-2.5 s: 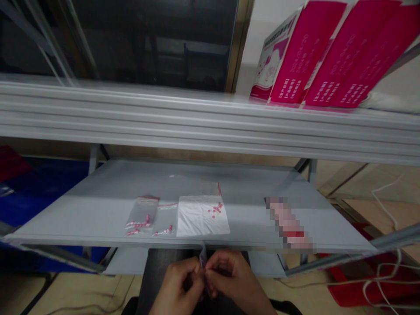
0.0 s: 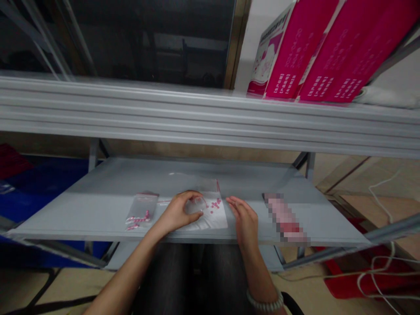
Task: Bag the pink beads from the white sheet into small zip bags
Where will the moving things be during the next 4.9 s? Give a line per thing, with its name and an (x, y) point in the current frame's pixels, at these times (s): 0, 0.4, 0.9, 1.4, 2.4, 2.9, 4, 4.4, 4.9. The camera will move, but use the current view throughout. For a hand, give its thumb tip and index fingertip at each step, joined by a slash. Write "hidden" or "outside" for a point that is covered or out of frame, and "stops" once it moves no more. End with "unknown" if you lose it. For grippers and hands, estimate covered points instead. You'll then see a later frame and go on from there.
small clear zip bag: (195, 207) (202, 199) (203, 198) (202, 208) (197, 241) (196, 249) (203, 253) (199, 248) (207, 184)
left hand: (198, 211)/(202, 197) (199, 207)/(207, 195) (199, 205)/(207, 195) (199, 197)/(206, 195) (194, 222)/(195, 226) (189, 224)/(186, 236) (196, 237)/(197, 245) (196, 234)/(203, 235) (168, 227)/(174, 221)
right hand: (236, 201)/(230, 198) (219, 193)/(214, 189) (222, 195)/(217, 190) (226, 195)/(222, 191) (206, 228)/(206, 244) (208, 230)/(206, 247) (207, 243)/(213, 262) (205, 239)/(202, 249) (214, 174)/(215, 178)

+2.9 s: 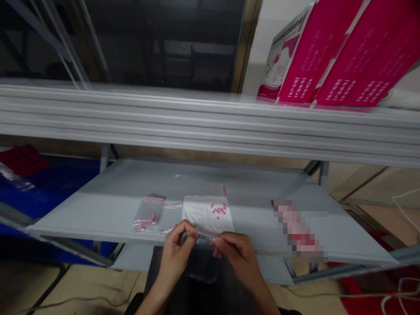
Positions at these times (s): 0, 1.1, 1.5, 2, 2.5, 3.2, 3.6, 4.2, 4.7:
small clear zip bag: (203, 257) (210, 262) (205, 257) (213, 188) stops
small clear zip bag: (170, 217) (170, 217) (170, 217) (170, 217) (192, 220) (213, 266) (205, 265) (198, 268) (196, 273)
left hand: (195, 230)/(192, 242) (202, 244)/(203, 253) (202, 241)/(209, 242) (174, 231)/(180, 225) (179, 248)/(190, 242) (199, 276)/(201, 279) (207, 269)/(204, 289) (195, 272)/(193, 288) (189, 272)/(185, 290)
right hand: (214, 237)/(212, 255) (214, 251)/(219, 272) (211, 247)/(208, 258) (220, 178)/(221, 182) (212, 218)/(205, 228) (203, 276)/(212, 285) (196, 283)/(208, 291) (202, 280)/(204, 297) (212, 264)/(213, 280)

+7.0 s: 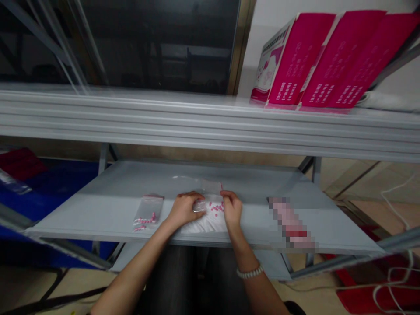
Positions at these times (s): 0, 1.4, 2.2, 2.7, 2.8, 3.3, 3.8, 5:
left hand: (203, 212)/(205, 200) (204, 209)/(205, 201) (204, 210)/(207, 202) (205, 209)/(205, 200) (205, 209)/(204, 200) (204, 210)/(205, 200) (200, 207)/(204, 194) (199, 206)/(199, 194)
right hand: (226, 196)/(221, 194) (218, 200)/(214, 197) (213, 199)/(211, 199) (210, 200)/(211, 200) (210, 199)/(211, 200) (208, 201)/(209, 200) (209, 200)/(207, 199) (214, 200)/(211, 201)

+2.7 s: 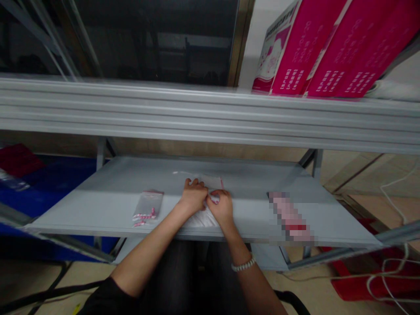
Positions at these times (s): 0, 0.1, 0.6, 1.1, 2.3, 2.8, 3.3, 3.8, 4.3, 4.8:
small clear zip bag: hidden hidden hidden (201, 195) (191, 198) (208, 214) (212, 236) (215, 242) (212, 246) (209, 251)
left hand: (205, 205)/(204, 196) (204, 205)/(204, 196) (203, 206)/(205, 196) (199, 203)/(203, 190) (198, 202)/(198, 190) (202, 211)/(213, 209) (204, 225)/(214, 234) (206, 228)/(204, 236) (202, 234)/(197, 244) (201, 236)/(199, 247)
right hand: (209, 195)/(210, 195) (209, 194)/(210, 195) (207, 197)/(208, 196) (209, 196)/(206, 195) (214, 196)/(211, 197) (209, 215)/(209, 198) (216, 224)/(219, 224) (218, 230)/(220, 231) (221, 233)/(225, 242) (216, 244)/(215, 234)

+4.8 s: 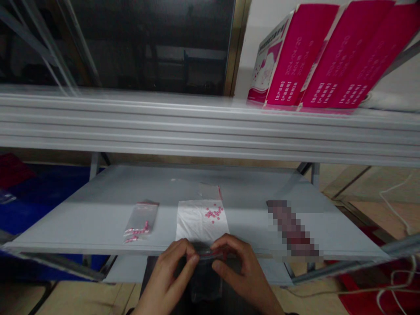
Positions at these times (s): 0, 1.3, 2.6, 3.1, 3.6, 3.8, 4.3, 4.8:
small clear zip bag: (206, 273) (205, 263) (211, 206) (210, 189) (207, 191) stops
small clear zip bag: hidden hidden hidden hidden hidden hidden (143, 231) (155, 223)
left hand: (198, 254)/(195, 267) (197, 250)/(195, 261) (213, 227)/(216, 222) (205, 201)/(211, 186) (198, 202)/(202, 187) (167, 218)/(171, 211) (145, 234)/(146, 226) (152, 228)/(152, 213)
right hand: (214, 263)/(212, 251) (213, 254)/(212, 258) (221, 206)/(222, 215) (212, 181)/(214, 180) (218, 185)/(215, 184) (188, 217)/(174, 212) (162, 243)/(146, 228) (163, 231)/(152, 229)

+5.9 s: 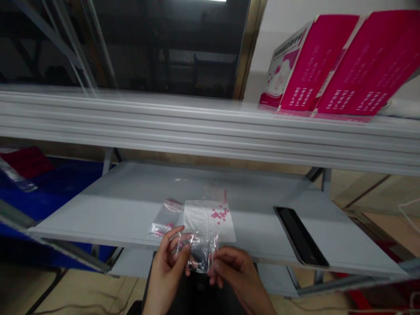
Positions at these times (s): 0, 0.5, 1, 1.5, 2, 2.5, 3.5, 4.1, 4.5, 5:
small clear zip bag: (199, 251) (209, 257) (208, 271) (212, 264) (203, 269) (193, 246) (203, 208) (204, 206) (205, 222) (207, 254)
left hand: (193, 244)/(184, 227) (209, 267)/(202, 285) (208, 286)/(210, 306) (214, 299)/(213, 248) (209, 280)/(210, 249) (204, 252)/(207, 232) (204, 217)/(210, 205) (201, 214)/(208, 206) (209, 228)/(209, 209) (203, 238)/(199, 245)
right hand: (211, 258)/(208, 262) (195, 285)/(211, 286) (208, 298)/(210, 302) (217, 281)/(220, 287) (225, 273)/(214, 262) (231, 240)/(227, 223) (227, 212)/(225, 204) (227, 213)/(225, 206) (209, 225)/(210, 220) (213, 242)/(216, 247)

